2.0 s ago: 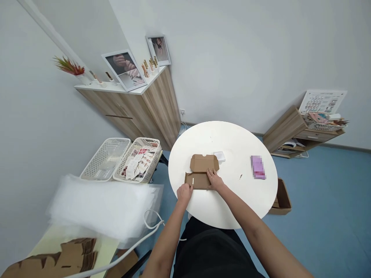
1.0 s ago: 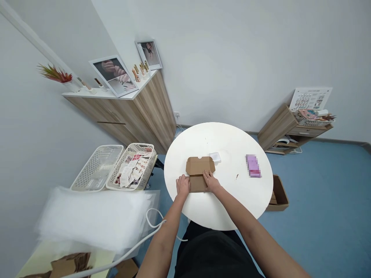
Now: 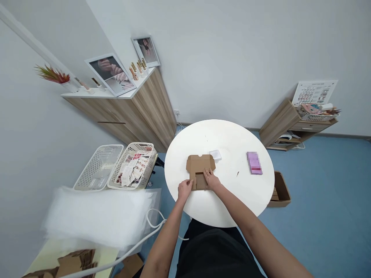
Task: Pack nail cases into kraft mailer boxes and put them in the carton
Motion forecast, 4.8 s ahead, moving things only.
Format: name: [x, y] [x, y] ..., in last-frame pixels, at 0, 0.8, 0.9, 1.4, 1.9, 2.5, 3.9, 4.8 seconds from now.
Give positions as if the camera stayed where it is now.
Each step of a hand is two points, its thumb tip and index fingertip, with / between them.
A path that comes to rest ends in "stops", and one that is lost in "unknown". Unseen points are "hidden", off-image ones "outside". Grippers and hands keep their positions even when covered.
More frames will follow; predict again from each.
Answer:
kraft mailer box: [200, 172] [198, 172] [197, 170] [194, 168] [194, 169] [212, 168] [215, 170] [217, 173]
white foam-wrapped nail case: [216, 155] [216, 155] [216, 155] [214, 155] [212, 155] [214, 179] stops
left hand: [192, 180]/[192, 182] [194, 183]/[192, 174] [197, 187]/[194, 172] [195, 187]/[189, 169] [195, 187]/[189, 168] [210, 187]/[209, 168] [203, 179]/[204, 176] [206, 162]/[205, 159]
right hand: [205, 190]/[202, 171] [205, 190]/[200, 170] [205, 189]/[199, 169] [217, 155]/[223, 155] [214, 155]/[218, 153] [216, 178]/[214, 174] [226, 170]/[227, 170] [229, 161]/[227, 160]

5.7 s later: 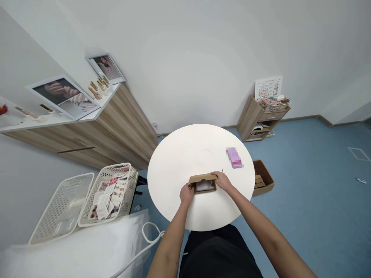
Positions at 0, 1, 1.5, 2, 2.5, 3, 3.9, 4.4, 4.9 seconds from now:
kraft mailer box: [203, 183] [203, 185] [203, 188] [202, 179] [202, 176] [201, 175] [201, 176] [201, 184] [227, 200]
left hand: [192, 188]/[192, 187] [196, 197]/[191, 183] [198, 201]/[194, 188] [191, 181]/[191, 181] [192, 171]/[190, 176] [192, 169]/[188, 173] [189, 180]/[192, 171] [189, 185]/[194, 174] [215, 192]/[221, 191]
right hand: [215, 179]/[209, 174] [217, 191]/[210, 179] [219, 199]/[213, 185] [215, 177]/[211, 173] [211, 173]/[210, 173] [212, 172]/[209, 172] [213, 177]/[208, 170] [210, 192]/[209, 187] [232, 211]/[235, 205]

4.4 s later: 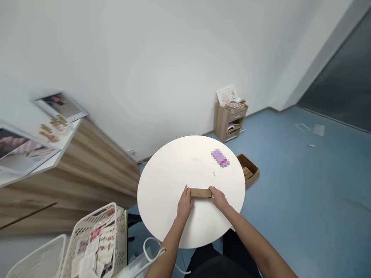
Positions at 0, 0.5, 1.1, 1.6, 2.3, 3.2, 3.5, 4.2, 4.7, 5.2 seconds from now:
kraft mailer box: [201, 193] [228, 198] [290, 183] [273, 162] [245, 160] [241, 163] hidden hidden hidden hidden
left hand: [189, 199]/[191, 186] [215, 195]/[220, 192] [282, 187]/[279, 181] [268, 168]/[264, 164] [248, 175]/[244, 171] [247, 174]/[244, 173] [252, 165]/[247, 162] [261, 200]/[249, 198] outside outside
right hand: [211, 197]/[208, 192] [236, 206]/[236, 200] [302, 187]/[297, 179] [282, 161]/[276, 157] [249, 158]/[246, 158] [243, 168]/[241, 164] [243, 167]/[239, 164] [258, 179]/[251, 180] [227, 237]/[223, 236] [153, 268]/[152, 266]

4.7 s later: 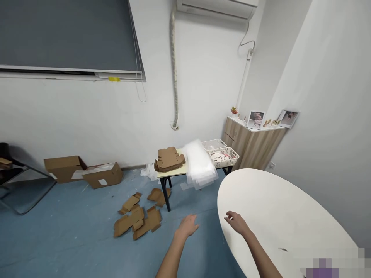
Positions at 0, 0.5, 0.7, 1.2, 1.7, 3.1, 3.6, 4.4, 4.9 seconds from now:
clear plastic nail case: hidden hidden hidden hidden hidden [261, 187] [263, 186] [255, 201] [248, 194]
left hand: [199, 226]/[199, 217] [198, 175]/[199, 173] [198, 164]/[198, 161] [204, 150]/[205, 146] [204, 150]/[205, 147] [261, 186]/[263, 191] [266, 186]/[265, 190] [249, 191]/[251, 198] [239, 178]/[240, 179]
right hand: [226, 218]/[225, 217] [216, 170]/[216, 171] [214, 158]/[214, 159] [209, 147]/[210, 148] [207, 147]/[207, 148] [263, 187]/[264, 188] [266, 187]/[267, 186] [267, 210]/[263, 211] [261, 206]/[261, 204]

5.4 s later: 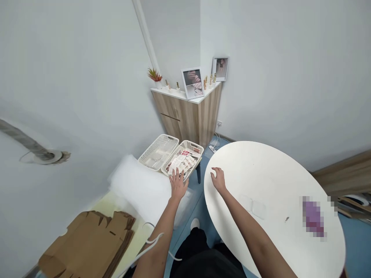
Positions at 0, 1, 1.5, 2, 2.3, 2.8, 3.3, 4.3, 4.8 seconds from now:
clear plastic nail case: [253, 206] [253, 206] [253, 206] [253, 206] [253, 206] [254, 202] [253, 204] [288, 239] [290, 240]
card of pink press-on nails: hidden [183, 155] [185, 153] [231, 187] [245, 201] [249, 201] [247, 201] [289, 239] [291, 240]
left hand: [188, 179]/[185, 171] [184, 180]/[181, 170] [185, 179]/[181, 170] [227, 196]/[225, 181] [240, 206]/[242, 194] [243, 204]/[248, 194] [243, 206]/[249, 196] [273, 236]/[280, 228] [280, 247]/[291, 242]
right hand: [212, 173]/[211, 169] [182, 158]/[185, 152] [184, 157]/[186, 149] [228, 187]/[236, 180] [241, 201]/[248, 197] [247, 202]/[253, 199] [263, 214]/[264, 213] [299, 243]/[294, 234] [287, 259]/[292, 242]

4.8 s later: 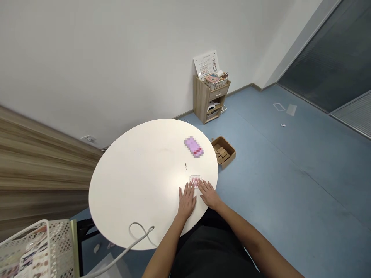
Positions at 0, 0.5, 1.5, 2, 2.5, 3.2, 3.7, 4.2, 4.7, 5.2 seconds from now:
clear plastic nail case: [195, 182] [195, 182] [180, 168] [176, 174] [183, 171] [183, 171] [183, 171] [183, 171] [183, 171] [175, 165]
card of pink press-on nails: [195, 182] [195, 182] [179, 168] [181, 169] [183, 171] [183, 171] [183, 171] [183, 171] [183, 171] hidden
white foam wrapping sheet: hidden hidden hidden hidden hidden outside outside outside [153, 198] [158, 180]
left hand: [194, 196]/[195, 185] [195, 196]/[195, 185] [185, 192]/[170, 180] [173, 199]/[170, 188] outside outside outside outside [161, 195]/[160, 190] [173, 200]/[170, 189]
right hand: [202, 194]/[196, 183] [201, 193]/[195, 184] [183, 172]/[179, 168] [172, 178]/[167, 175] [113, 259]/[103, 262] outside outside outside [173, 184]/[173, 186] [173, 171]/[171, 168]

